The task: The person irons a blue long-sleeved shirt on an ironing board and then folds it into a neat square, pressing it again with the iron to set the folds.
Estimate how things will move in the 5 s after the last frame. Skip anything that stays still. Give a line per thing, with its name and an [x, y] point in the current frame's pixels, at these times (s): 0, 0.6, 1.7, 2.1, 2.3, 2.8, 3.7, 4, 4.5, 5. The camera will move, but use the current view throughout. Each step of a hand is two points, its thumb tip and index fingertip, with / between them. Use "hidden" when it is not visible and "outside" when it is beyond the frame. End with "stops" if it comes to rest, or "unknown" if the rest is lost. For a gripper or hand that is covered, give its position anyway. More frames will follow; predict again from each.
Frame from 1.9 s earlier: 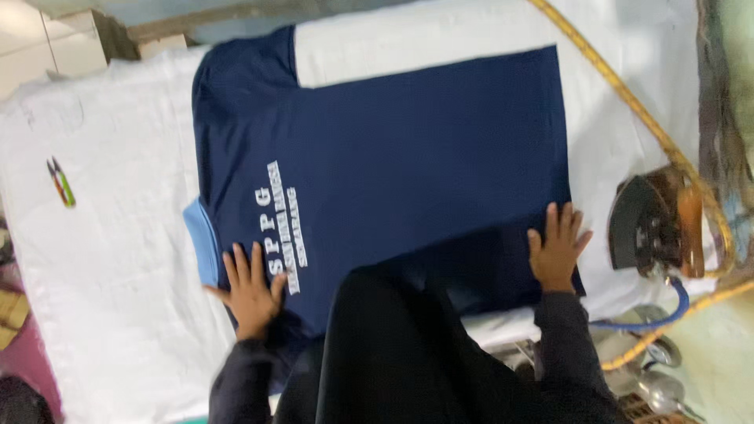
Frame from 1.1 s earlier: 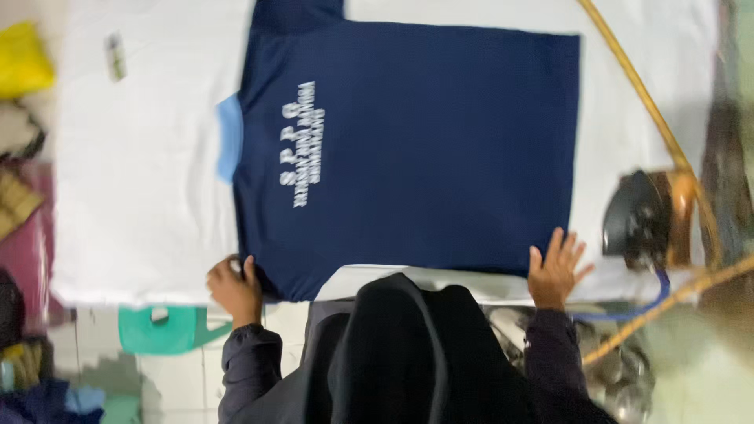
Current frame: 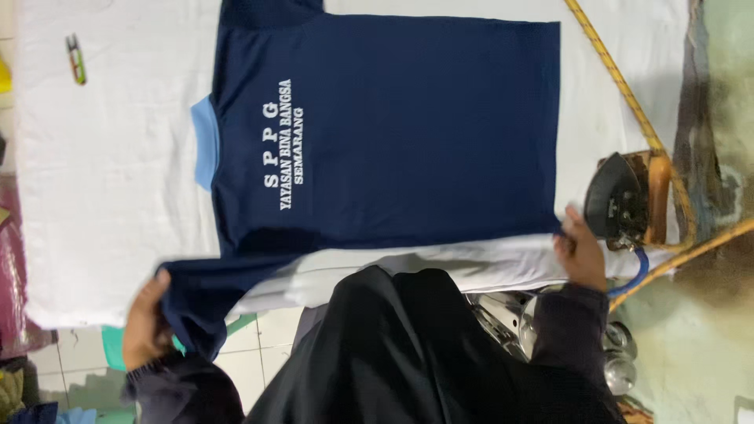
navy long-sleeved polo shirt: [377, 141] [390, 118] [380, 119] [394, 118] [392, 112] [389, 110] [380, 116] [381, 117] [391, 113] [384, 118]
left hand: [174, 271]/[171, 292] [223, 157]/[239, 163] [223, 193]/[221, 188] [213, 198]/[210, 195] [218, 198]/[212, 193] [282, 170]/[263, 141] [262, 151]/[226, 125] [258, 150]/[222, 122] [250, 147]/[226, 127] [228, 167]/[217, 149]
right hand: [568, 220]/[565, 207] [519, 143]/[524, 138] [309, 45]/[310, 18] [333, 206]/[319, 175] [333, 208]/[320, 176] [388, 191]/[386, 160] [374, 83]/[374, 79] outside outside outside

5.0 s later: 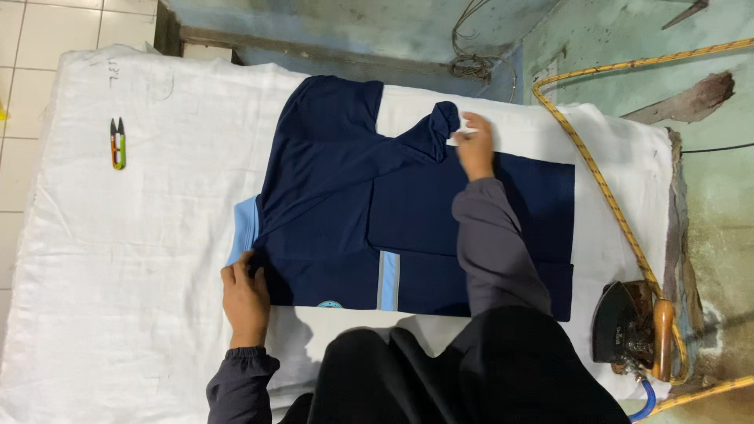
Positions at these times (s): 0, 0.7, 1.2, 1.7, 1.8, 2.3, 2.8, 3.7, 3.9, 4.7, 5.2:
navy long-sleeved polo shirt: [406, 218] [411, 221] [408, 217] [420, 218] [421, 222] [420, 227] [423, 225] [426, 223] [422, 223] [413, 218] [407, 240]
left hand: [261, 268]/[254, 252] [262, 272]/[247, 247] [261, 271]/[250, 250] [265, 267]/[260, 260] [263, 270]/[259, 261] [271, 263]/[272, 247] [397, 255]/[390, 215] [317, 266]/[285, 237] [250, 206]/[244, 192] [266, 196]/[267, 177] [259, 190]/[263, 189]
right hand: [457, 129]/[465, 117] [493, 98]/[507, 99] [487, 113]/[489, 116] [595, 160]/[599, 173] [575, 242]/[580, 256] [510, 274]/[520, 275] [525, 268]/[529, 260] [495, 272]/[519, 251] [505, 255]/[522, 234] [517, 172]/[509, 150] [521, 254]/[509, 231]

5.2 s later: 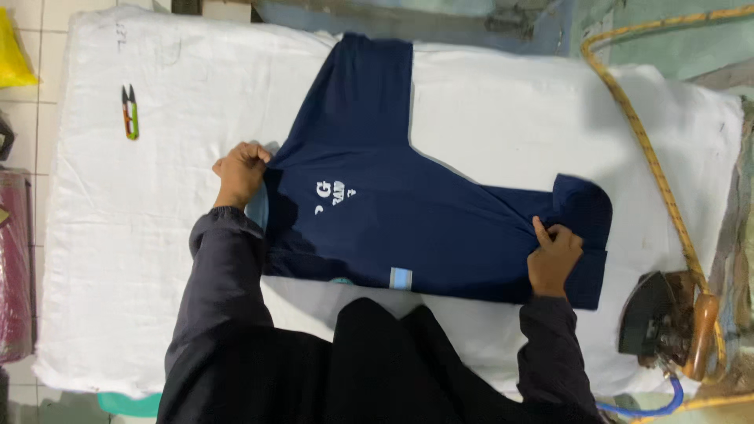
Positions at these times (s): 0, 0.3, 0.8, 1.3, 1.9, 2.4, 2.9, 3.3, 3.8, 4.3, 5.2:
navy long-sleeved polo shirt: [418, 218] [417, 218] [406, 222] [447, 234] [429, 236] [424, 229] [425, 238] [420, 239] [427, 233] stops
left hand: [266, 160]/[270, 160] [270, 164]/[273, 157] [266, 163]/[270, 160] [298, 172]/[302, 159] [386, 242]/[370, 200] [360, 242]/[362, 199] [365, 241]/[367, 199] [269, 180]/[282, 170] [266, 178]/[282, 173] [275, 183]/[287, 178] [265, 189]/[282, 175]
right hand: [544, 237]/[531, 213] [463, 124]/[463, 117] [402, 182]/[408, 187] [395, 245]/[384, 226] [562, 208]/[570, 208] [592, 270]/[607, 271] [571, 225]/[598, 207] [410, 213]/[418, 210] [409, 272]/[396, 267] [572, 282]/[581, 278] [545, 276]/[552, 278]

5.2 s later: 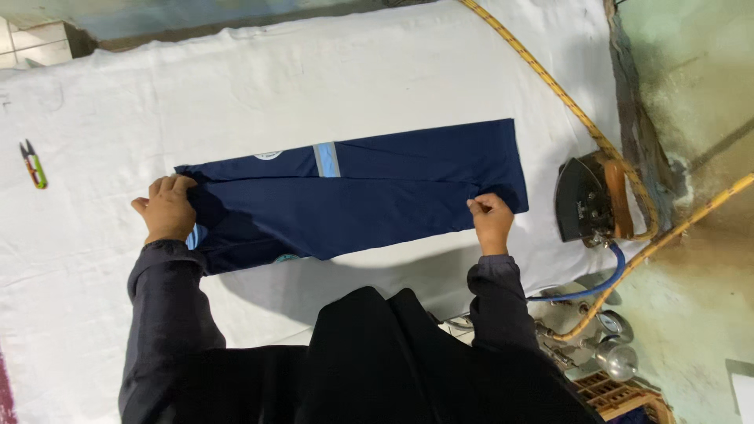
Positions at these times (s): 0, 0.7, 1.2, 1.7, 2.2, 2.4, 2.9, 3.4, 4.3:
navy long-sleeved polo shirt: [353, 194] [354, 195] [356, 193] [350, 191] [340, 193] [344, 191] [342, 195] [341, 195] [336, 191]
steam iron with wooden handle: [591, 200] [591, 200] [591, 200] [591, 200] [591, 200] [591, 193] [575, 192] [401, 179] [512, 177]
left hand: [182, 202]/[196, 185] [179, 198]/[194, 187] [201, 186]/[194, 181] [212, 185]/[213, 169] [343, 215]/[315, 185] [341, 214]/[312, 184] [337, 215]/[308, 188] [339, 217]/[311, 189] [343, 216]/[316, 185]
right hand: [470, 200]/[477, 200] [495, 170]/[497, 148] [482, 163]/[486, 141] [434, 167]/[449, 143] [481, 163]/[494, 141] [557, 168]/[576, 155] [579, 202]/[612, 180] [416, 177]/[418, 143] [526, 181]/[531, 177]

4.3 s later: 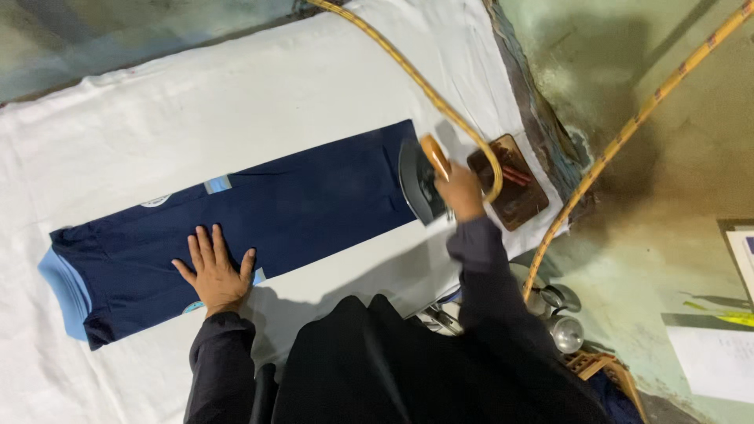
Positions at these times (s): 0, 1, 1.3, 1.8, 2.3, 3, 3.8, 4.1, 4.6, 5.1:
navy long-sleeved polo shirt: [242, 227] [261, 225] [269, 223] [205, 241] [202, 242] [216, 241] [126, 272] [126, 270] [145, 269] [94, 281]
steam iron with wooden handle: [425, 178] [477, 198] stops
left hand: [253, 251]/[218, 225] [365, 232]/[351, 193] [368, 231]/[357, 194] [218, 219]/[243, 197] [258, 219]/[234, 197] [303, 241]/[276, 205] [82, 326]/[102, 307] [85, 327]/[74, 324] [113, 325]/[120, 341] [63, 352]/[16, 360]
right hand: [437, 180]/[442, 175] [418, 167]/[431, 152] [402, 175]/[420, 159] [264, 218]/[272, 184] [281, 205]/[273, 177] [347, 231]/[359, 227] [160, 284]/[131, 261] [165, 283]/[140, 255] [98, 233]/[79, 216] [100, 230]/[74, 206]

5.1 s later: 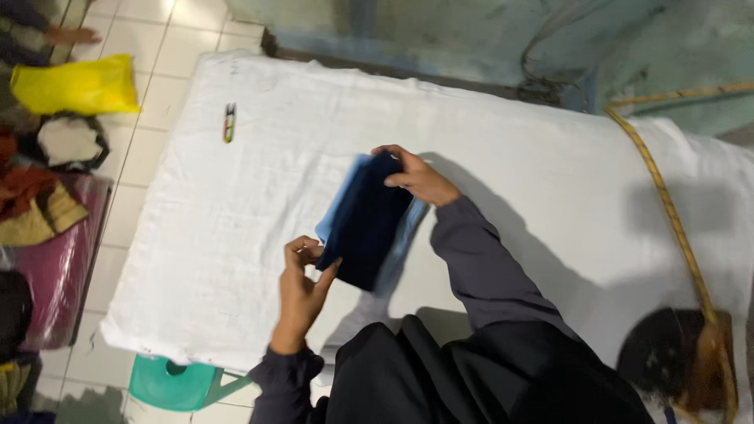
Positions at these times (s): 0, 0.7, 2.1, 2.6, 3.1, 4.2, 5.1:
navy long-sleeved polo shirt: [369, 220] [514, 258] [495, 254] [507, 258] [498, 257] [503, 260] [490, 265]
steam iron with wooden handle: [674, 357] [674, 357] [674, 357] [674, 357] [674, 357] [629, 326] [468, 211]
left hand: [336, 258]/[310, 244] [481, 195]/[498, 189] [467, 265]/[472, 243] [474, 238]/[473, 216] [489, 231]/[479, 195] [474, 258]/[479, 199] [421, 277]/[384, 242]
right hand: [384, 186]/[381, 161] [472, 301]/[477, 283] [504, 325]/[502, 317] [532, 283]/[540, 267] [528, 246]/[552, 229] [637, 337]/[684, 316] [487, 206]/[482, 196]

